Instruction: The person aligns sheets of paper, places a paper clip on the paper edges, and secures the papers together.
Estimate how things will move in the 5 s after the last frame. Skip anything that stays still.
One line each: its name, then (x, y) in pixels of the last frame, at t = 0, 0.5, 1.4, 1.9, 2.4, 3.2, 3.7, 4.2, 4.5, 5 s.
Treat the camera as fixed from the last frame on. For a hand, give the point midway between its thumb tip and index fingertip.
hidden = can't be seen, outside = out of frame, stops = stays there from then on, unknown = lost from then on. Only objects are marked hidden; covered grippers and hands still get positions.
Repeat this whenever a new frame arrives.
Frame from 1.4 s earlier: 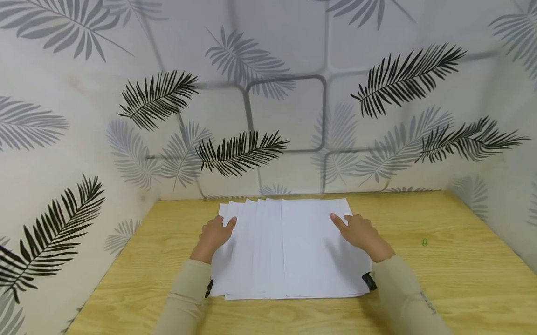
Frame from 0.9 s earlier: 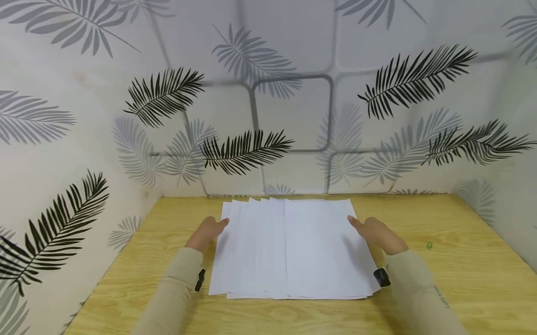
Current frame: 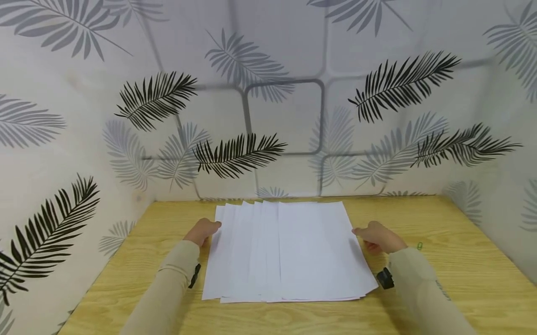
left hand: (222, 220) (228, 219) (236, 220) (243, 221) (251, 221) (255, 218) (256, 219) (259, 220) (260, 221) (258, 224)
right hand: (353, 227) (345, 228) (336, 231) (333, 229) (325, 232) stops

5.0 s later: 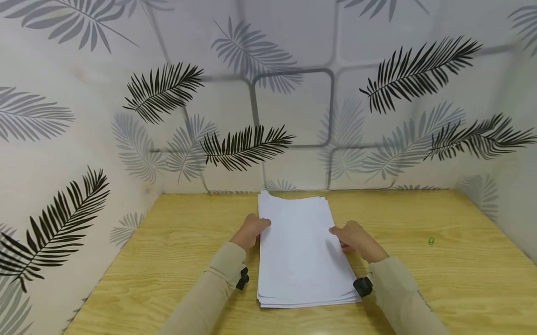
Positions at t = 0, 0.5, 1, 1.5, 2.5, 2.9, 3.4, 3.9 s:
stack of white paper sheets: (300, 248) (303, 248) (306, 245) (307, 236) (304, 220) (305, 204) (310, 193) (314, 195)
left hand: (266, 218) (271, 217) (275, 211) (276, 205) (269, 197) (268, 187) (273, 183) (277, 188)
right hand: (331, 229) (332, 229) (333, 229) (336, 228) (328, 202) (332, 189) (340, 187) (341, 191)

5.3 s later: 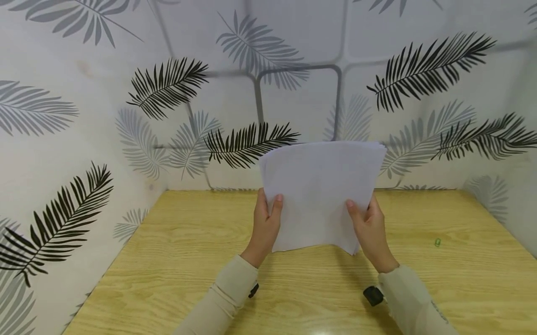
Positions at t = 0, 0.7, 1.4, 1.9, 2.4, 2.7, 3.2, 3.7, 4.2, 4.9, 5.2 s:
stack of white paper sheets: (318, 198) (318, 198) (319, 201) (319, 200) (319, 201) (319, 200) (320, 201) (319, 202) (321, 201) (325, 214) (325, 216)
left hand: (280, 189) (280, 191) (277, 174) (277, 172) (278, 179) (281, 178) (282, 179) (289, 201) (290, 199) (292, 200) (294, 202)
right hand: (345, 193) (343, 197) (351, 178) (350, 176) (348, 178) (348, 179) (349, 177) (348, 181) (346, 185) (349, 188) (347, 190)

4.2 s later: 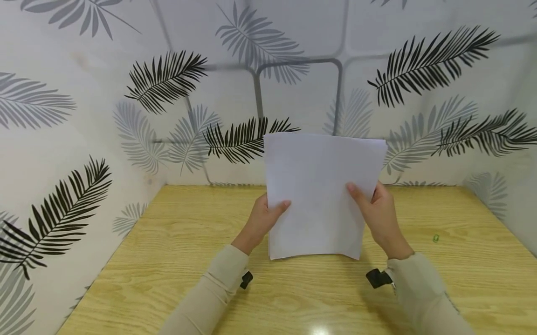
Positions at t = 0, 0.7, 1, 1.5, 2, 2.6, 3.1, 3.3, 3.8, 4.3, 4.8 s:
stack of white paper sheets: (320, 197) (324, 210) (324, 212) (324, 222) (322, 230) (325, 236) (327, 240) stops
left hand: (290, 195) (292, 196) (293, 197) (291, 200) (283, 191) (281, 186) stops
right hand: (345, 181) (349, 184) (347, 186) (348, 191) (346, 197) (347, 202) (349, 204) (349, 206) (349, 210) (353, 208) (364, 205)

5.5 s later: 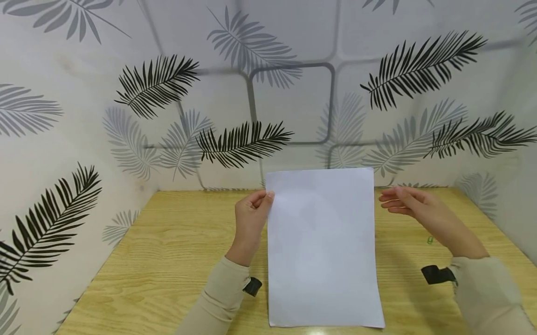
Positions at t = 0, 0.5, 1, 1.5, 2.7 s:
right hand: (380, 190) (395, 188) (404, 192) (406, 196) (417, 214)

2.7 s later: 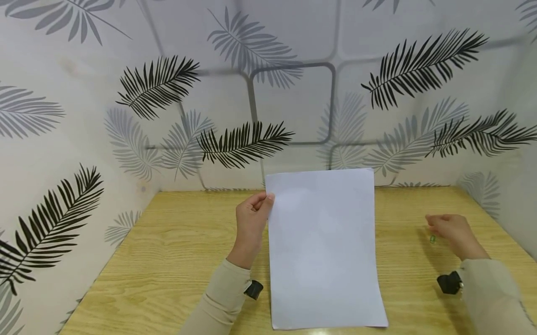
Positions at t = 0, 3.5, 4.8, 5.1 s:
green paper clip: (433, 239) hidden (425, 224) (421, 215)
right hand: (419, 213) (415, 224) (413, 213) (410, 205)

